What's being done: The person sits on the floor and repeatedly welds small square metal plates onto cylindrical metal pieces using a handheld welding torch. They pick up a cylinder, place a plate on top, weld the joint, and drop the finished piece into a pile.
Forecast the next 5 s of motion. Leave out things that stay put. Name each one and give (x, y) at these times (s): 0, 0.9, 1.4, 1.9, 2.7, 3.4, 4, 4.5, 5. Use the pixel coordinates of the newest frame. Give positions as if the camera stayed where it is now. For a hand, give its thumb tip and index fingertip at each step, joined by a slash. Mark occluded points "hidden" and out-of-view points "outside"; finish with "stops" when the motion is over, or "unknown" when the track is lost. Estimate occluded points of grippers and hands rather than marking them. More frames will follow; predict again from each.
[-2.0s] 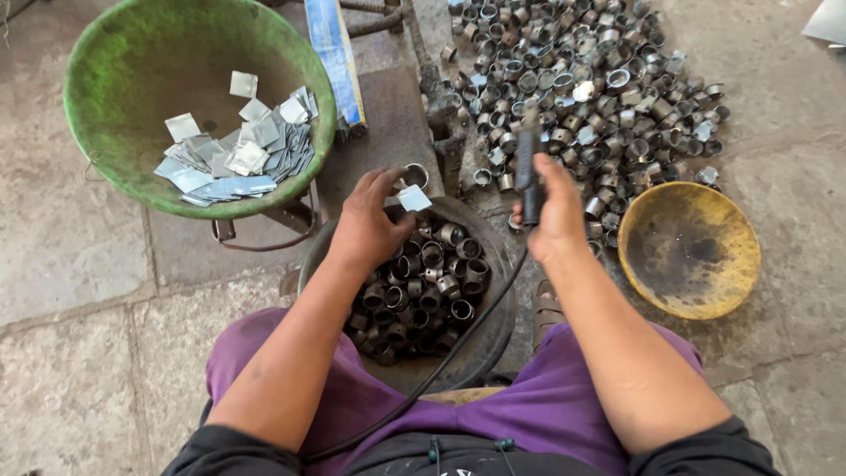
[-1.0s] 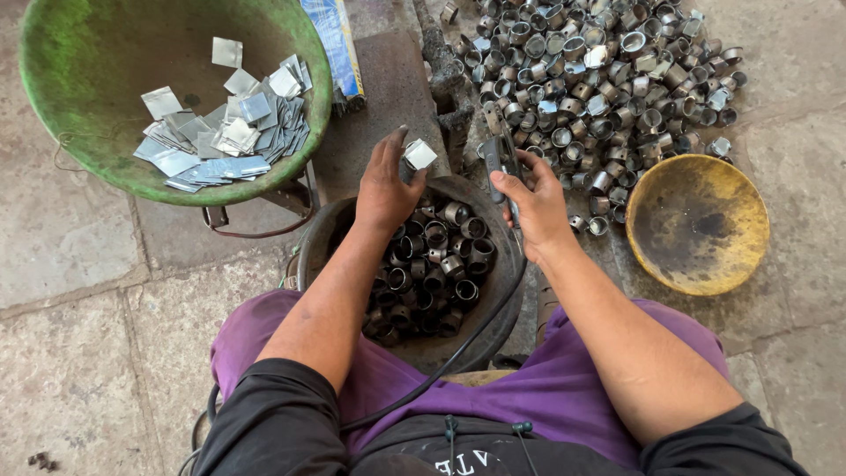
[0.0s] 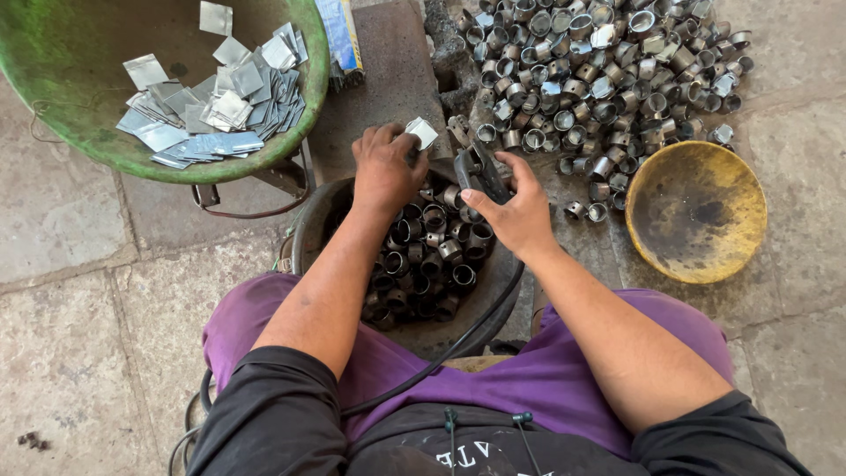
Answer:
black welding electrode holder: (476, 167) (465, 174) (469, 175) (499, 158) (440, 186) (446, 192) (555, 128) (560, 128) (609, 108)
small square metal plate: (420, 132) (421, 134) (424, 135) (428, 136) (428, 136) (428, 136) (428, 136) (422, 139) (457, 217)
short metal cylinder: (418, 143) (418, 143) (418, 143) (418, 143) (418, 143) (418, 143) (418, 143) (420, 146) (455, 222)
left hand: (423, 156)/(415, 142) (426, 157)/(416, 145) (417, 157)/(414, 145) (401, 126)/(393, 107) (359, 95)/(348, 81) (359, 97)/(344, 78) (418, 158)/(412, 94) (427, 160)/(415, 95) (454, 239)/(471, 179)
right hand: (464, 194)/(497, 157) (453, 203)/(482, 170) (455, 204)/(480, 173) (504, 160)/(508, 143) (453, 220)/(447, 187) (449, 216)/(446, 188) (571, 153)/(563, 128) (576, 155)/(572, 132) (621, 134)/(613, 104)

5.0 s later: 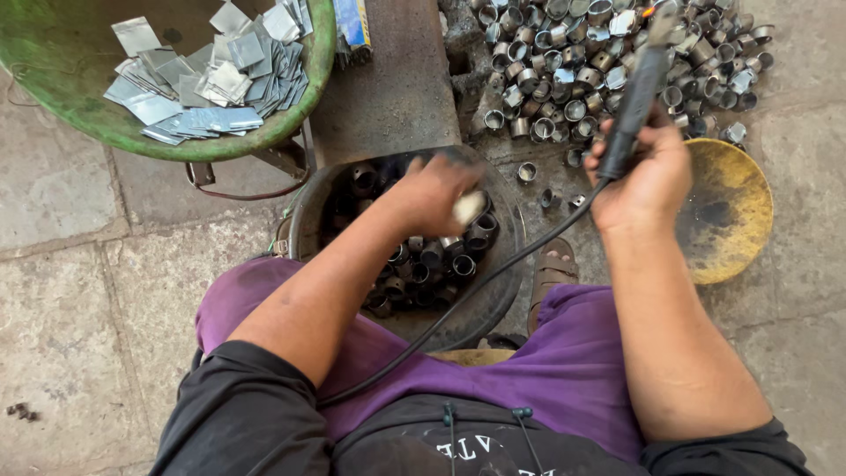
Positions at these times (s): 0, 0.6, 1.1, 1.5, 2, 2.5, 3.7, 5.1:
black welding electrode holder: (637, 100) (676, 111) (668, 109) (673, 109) (658, 109) (653, 108) (654, 119) (624, 130)
short metal cylinder: hidden hidden hidden (560, 177) (562, 140) (492, 128) (460, 121) (460, 121)
left hand: (464, 228)/(485, 167) (438, 229)/(419, 193) (444, 210)/(430, 192) (500, 191)/(503, 165) (486, 171)/(483, 125) (446, 127)/(441, 111) (258, 84)/(263, 61) (396, 82)/(363, 55)
right hand: (648, 130)/(642, 97) (683, 133)/(676, 108) (677, 136)/(673, 105) (682, 135)/(676, 106) (667, 136)/(658, 109) (664, 137)/(654, 109) (664, 144)/(656, 114) (637, 146)/(611, 130)

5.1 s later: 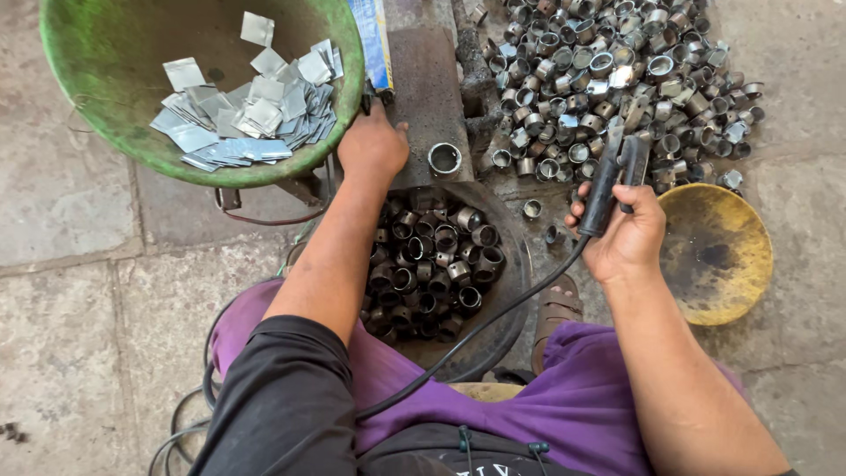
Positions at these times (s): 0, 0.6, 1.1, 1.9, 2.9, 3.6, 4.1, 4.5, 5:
black welding electrode holder: (611, 175) (607, 175) (611, 175) (600, 156) (799, 157) (678, 262) (672, 252) (669, 248) (654, 238)
thin welding rod: hidden hidden hidden (390, 121) (354, 408) (495, 355) (463, 358) (455, 313) (447, 304)
left hand: (402, 128)/(373, 103) (398, 122)/(355, 95) (379, 139)/(375, 135) (419, 202)/(391, 184) (338, 301)/(355, 299) (516, 359)/(528, 334) (497, 359)/(519, 337) (492, 353)/(518, 333) (494, 342)/(505, 320)
right hand: (623, 190)/(600, 175) (618, 184)/(597, 174) (624, 184)/(601, 172) (580, 196)/(583, 144) (739, 189)/(783, 169) (643, 288)/(649, 273) (639, 284)/(649, 259) (633, 283)/(641, 261) (623, 273)/(637, 238)

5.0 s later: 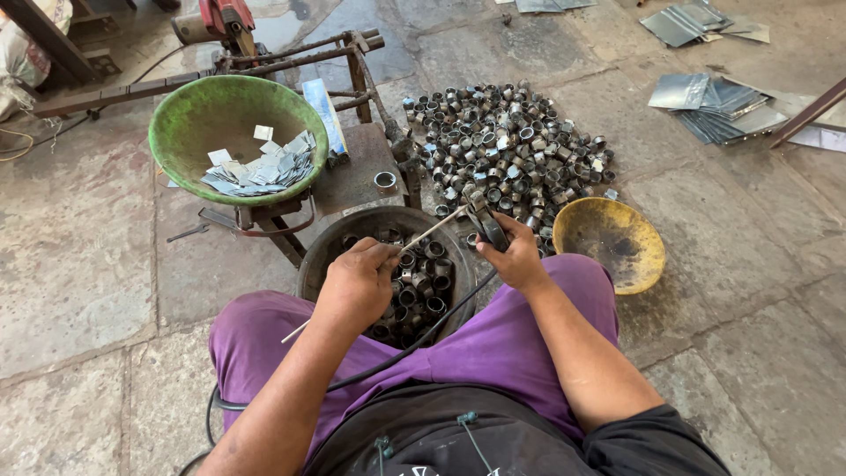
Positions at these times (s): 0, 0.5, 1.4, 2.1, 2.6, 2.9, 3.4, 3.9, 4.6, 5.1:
black welding electrode holder: (485, 221) (487, 223) (517, 189) (498, 201) (498, 203) (500, 204) (499, 203) (500, 200) (495, 200) (503, 199)
thin welding rod: (374, 274) (375, 256) (447, 147) (453, 185) (455, 187) (454, 188) (454, 188) (456, 188) (453, 186) (461, 186)
small square metal plate: hidden hidden hidden hidden (276, 216) (322, 193) (378, 225) stops
left hand: (393, 260)/(398, 251) (381, 257)/(382, 247) (330, 190)/(320, 174) (278, 222)/(276, 205) (284, 225)/(276, 211) (324, 201)/(318, 192) (380, 235)/(370, 213) (382, 239)/(365, 208) (381, 235)/(375, 225) (380, 236)/(374, 232)
right hand: (478, 245)/(479, 226) (477, 248)/(481, 221) (496, 191)/(511, 182) (484, 202)/(494, 198) stops

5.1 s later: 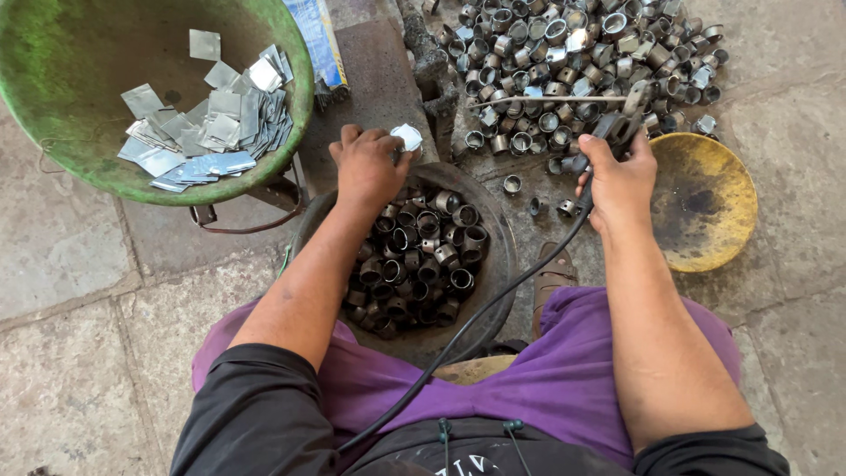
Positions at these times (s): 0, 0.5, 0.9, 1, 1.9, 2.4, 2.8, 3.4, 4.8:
black welding electrode holder: (613, 136) (605, 141) (600, 141) (596, 141) (610, 146) (581, 136) (638, 128) (587, 250) (539, 242)
thin welding rod: (546, 98) (546, 102) (537, 102) (529, 104) (535, 115) (518, 96) (597, 46) (487, 167) (457, 168)
left hand: (408, 157)/(399, 148) (407, 162)/(399, 149) (398, 155)/(389, 143) (400, 155)/(389, 144) (395, 156)/(390, 143) (392, 152)/(390, 143) (392, 153)/(388, 141) (387, 162)/(387, 143) (390, 153)/(384, 143)
right hand: (584, 140)/(599, 134) (584, 140)/(597, 136) (575, 144)/(589, 136) (571, 146)/(588, 135) (585, 137)/(596, 134) (543, 159)/(570, 125) (585, 137)/(628, 122) (542, 270)/(585, 224) (508, 259)/(535, 218)

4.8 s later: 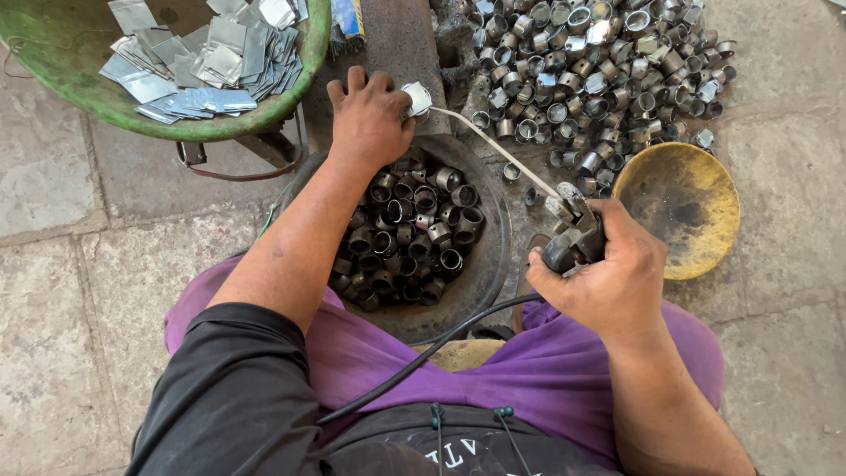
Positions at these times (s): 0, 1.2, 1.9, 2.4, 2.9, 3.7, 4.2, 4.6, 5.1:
black welding electrode holder: (572, 235) (582, 224) (539, 230) (526, 226) (524, 224) (531, 228) (719, 183) (669, 161) (688, 168)
short metal cylinder: (415, 104) (415, 104) (415, 104) (415, 104) (415, 104) (415, 104) (415, 104) (432, 105) hidden
thin welding rod: (500, 148) hidden (466, 148) (454, 145) (454, 146) hidden hidden (631, 20) (658, 12)
left hand: (407, 123)/(402, 111) (384, 123)/(382, 94) (362, 54)/(357, 23) (362, 51)/(356, 21) (359, 49)/(355, 18) (354, 46)/(353, 9) (398, 85)/(404, 21) (419, 122)/(448, 59) (431, 209)/(464, 170)
right hand: (537, 248)/(573, 211) (539, 237)/(588, 203) (500, 248)/(554, 192) (488, 243)/(537, 187) (487, 244)/(533, 185) (493, 245)/(537, 193) (796, 150)/(737, 145) (705, 127)/(672, 142) (731, 134)/(696, 144)

